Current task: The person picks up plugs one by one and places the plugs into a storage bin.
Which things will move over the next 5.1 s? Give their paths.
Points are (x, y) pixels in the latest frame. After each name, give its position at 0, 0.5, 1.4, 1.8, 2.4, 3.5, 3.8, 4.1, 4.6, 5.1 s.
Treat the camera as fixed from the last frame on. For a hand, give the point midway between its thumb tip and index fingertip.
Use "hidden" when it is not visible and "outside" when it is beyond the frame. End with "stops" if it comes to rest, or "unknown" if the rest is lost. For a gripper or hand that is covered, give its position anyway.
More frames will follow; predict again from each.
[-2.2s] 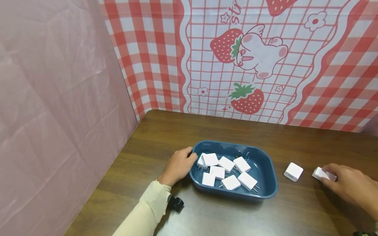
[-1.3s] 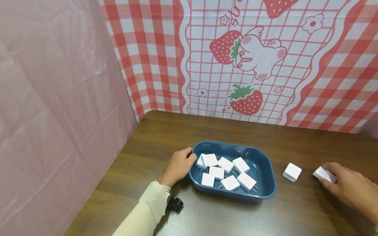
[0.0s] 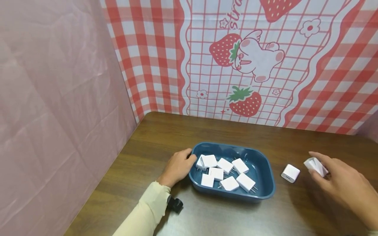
white charger plug: (315, 167) (308, 166) (287, 160) (277, 162) (262, 163) (239, 161) (236, 159) (236, 157) (230, 159) (228, 157)
right hand: (312, 162) (305, 163) (286, 161) (278, 163) (264, 164) (239, 162) (235, 160) (235, 159) (230, 160) (229, 158)

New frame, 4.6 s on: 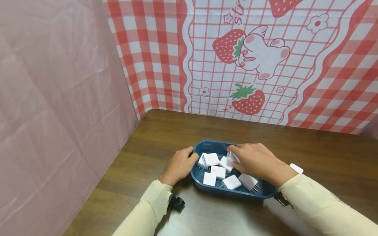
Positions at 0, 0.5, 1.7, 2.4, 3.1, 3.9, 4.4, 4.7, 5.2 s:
right hand: (233, 159) (231, 157) (241, 152) (256, 152) (265, 153) (276, 158) (285, 163) (287, 166) (288, 172)

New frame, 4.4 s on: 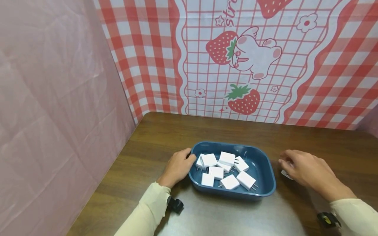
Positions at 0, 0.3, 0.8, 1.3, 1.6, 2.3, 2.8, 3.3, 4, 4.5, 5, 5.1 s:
white charger plug: (287, 174) (287, 174) (289, 171) (289, 171) (290, 171) (290, 168) (290, 161) (285, 155) (276, 151) (270, 151) (262, 153) (261, 154)
right hand: (281, 161) (283, 164) (284, 170) (285, 171) (286, 170) (286, 167) (287, 161) (283, 155) (277, 152) (271, 153) (264, 155) (262, 155)

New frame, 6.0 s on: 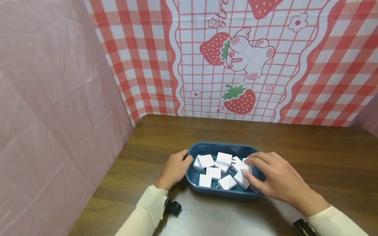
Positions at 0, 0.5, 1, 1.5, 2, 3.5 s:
white charger plug: (246, 167) (243, 171) (235, 179) stops
right hand: (247, 169) (243, 174) (242, 176) (244, 175) (252, 169) unknown

